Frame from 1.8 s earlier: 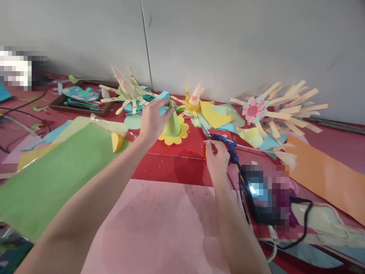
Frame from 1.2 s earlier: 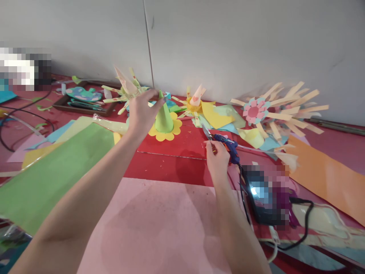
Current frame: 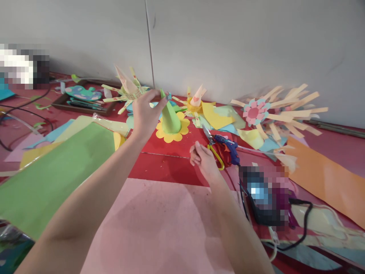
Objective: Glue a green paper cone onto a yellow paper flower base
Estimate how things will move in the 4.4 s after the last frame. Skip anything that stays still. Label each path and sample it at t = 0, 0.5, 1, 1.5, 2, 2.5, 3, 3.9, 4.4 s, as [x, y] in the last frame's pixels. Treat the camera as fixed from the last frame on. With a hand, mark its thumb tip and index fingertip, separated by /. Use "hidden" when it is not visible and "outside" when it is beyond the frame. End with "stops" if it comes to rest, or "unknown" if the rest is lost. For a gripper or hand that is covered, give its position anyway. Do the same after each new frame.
green paper cone with yellow flower base: [171, 121] [176, 122] [197, 132] [176, 117] [167, 127] stops
blue hot glue gun: [228, 145] [228, 145] [228, 145] [228, 145] [228, 145] [228, 145] [225, 142] [227, 132] [223, 132]
left hand: [169, 97]/[169, 98] [170, 96]/[171, 95] [190, 99]/[189, 104] [161, 87]/[161, 88] [169, 109]/[170, 108] [167, 131]/[165, 133] [173, 148]/[168, 144] [167, 146]/[166, 146] [163, 143]/[163, 144]
right hand: [196, 142]/[191, 152] [189, 146]/[186, 148] [176, 154]/[174, 154] [193, 142]/[193, 156] [232, 135]/[223, 143] [239, 144]/[237, 147] [227, 147]/[233, 148] [229, 141]/[236, 143] [225, 140]/[231, 143]

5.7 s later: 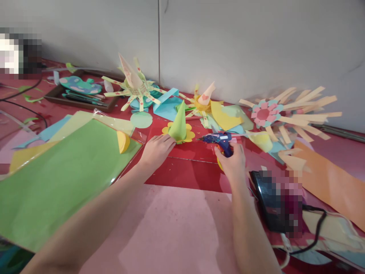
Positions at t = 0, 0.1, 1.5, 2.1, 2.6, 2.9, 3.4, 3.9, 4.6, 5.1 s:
blue hot glue gun: [220, 141] [219, 141] [207, 146] [202, 143] [201, 143] [201, 143] [202, 143] [207, 142] stops
right hand: [216, 147]/[224, 145] [215, 149]/[223, 146] [203, 154]/[213, 148] [201, 151]/[209, 147] [202, 150]/[208, 147] [202, 150]/[208, 147] [203, 150]/[208, 148] [205, 150]/[213, 148] stops

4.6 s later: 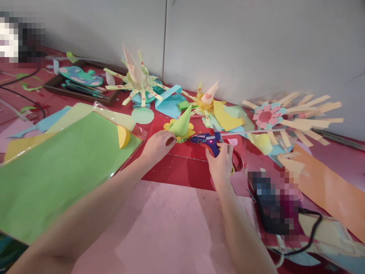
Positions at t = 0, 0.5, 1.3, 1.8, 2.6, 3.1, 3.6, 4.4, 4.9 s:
blue hot glue gun: [209, 141] [209, 141] [231, 139] [237, 144] stops
left hand: [173, 140]/[175, 142] [173, 140]/[175, 142] [175, 141]/[175, 144] [176, 147]/[179, 149] [180, 152]/[182, 150] [179, 152]/[182, 150] [180, 151]/[182, 149] [180, 152]/[185, 147] [177, 151]/[180, 146]
right hand: [208, 148]/[215, 147] [208, 149]/[215, 146] [225, 147]/[237, 147] [234, 149]/[243, 152] [196, 147]/[193, 144] [187, 151]/[184, 141] stops

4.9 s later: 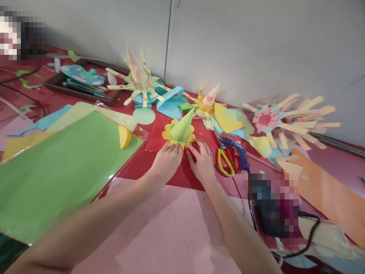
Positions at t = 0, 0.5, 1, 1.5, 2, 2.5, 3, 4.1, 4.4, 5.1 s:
green paper cone with yellow flower base: [180, 129] [180, 130] [185, 127] [189, 132] [190, 130] [191, 130] [185, 128] stops
blue hot glue gun: [237, 149] [237, 149] [237, 149] [237, 149] [239, 148] [237, 148] [237, 148] [227, 143] [218, 147] [204, 145]
left hand: [178, 152]/[181, 147] [179, 152]/[180, 151] [190, 146]/[197, 138] [197, 106]/[199, 103] [200, 101]/[203, 101] [199, 107]/[204, 103] [184, 147]/[181, 144] [178, 143]/[177, 146] [174, 140]/[175, 142] [175, 140]/[176, 141]
right hand: [189, 152]/[186, 143] [188, 152]/[186, 143] [232, 146]/[225, 145] [256, 152]/[255, 151] [236, 150]/[242, 154] [230, 151]/[240, 151] [231, 152]/[240, 151] [222, 151]/[230, 153] [214, 155]/[222, 155] [202, 154]/[207, 151]

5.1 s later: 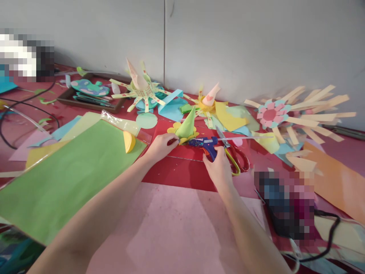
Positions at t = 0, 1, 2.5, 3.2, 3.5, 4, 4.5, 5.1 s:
blue hot glue gun: [206, 145] [210, 144] [214, 144] [248, 141] [244, 143] [244, 148] stops
left hand: [177, 141]/[178, 143] [177, 141]/[179, 143] [177, 142]/[178, 143] [182, 146]/[183, 148] [187, 153]/[188, 151] [186, 154]/[190, 150] [186, 154]/[190, 152] [189, 144]/[199, 133]
right hand: [205, 154]/[211, 151] [208, 153]/[216, 151] [212, 155]/[219, 151] [240, 148]/[250, 150] [239, 149]/[248, 150] [204, 146]/[203, 138] [192, 153]/[189, 143] [192, 153]/[188, 144]

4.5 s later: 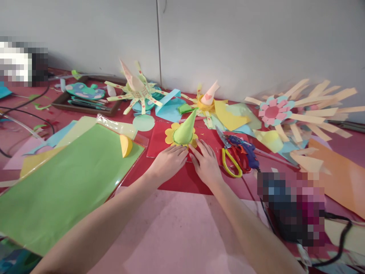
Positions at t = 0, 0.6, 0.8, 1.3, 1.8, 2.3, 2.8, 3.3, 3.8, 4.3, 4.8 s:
left hand: [185, 157]/[189, 154] [188, 146]/[197, 135] [186, 146]/[192, 135] [182, 145]/[191, 134] [181, 151]/[186, 148] [183, 153]/[186, 151] [181, 153]/[183, 152] [180, 154]/[184, 153] [180, 156]/[182, 155] [178, 155]/[180, 155] [177, 155]/[181, 153]
right hand: [192, 155]/[188, 145] [191, 155]/[187, 146] [191, 156]/[187, 146] [191, 156]/[189, 147] [191, 156]/[188, 146] [191, 156]/[188, 147] [191, 156]/[187, 147] [191, 156]/[186, 147] [185, 159]/[182, 147] stops

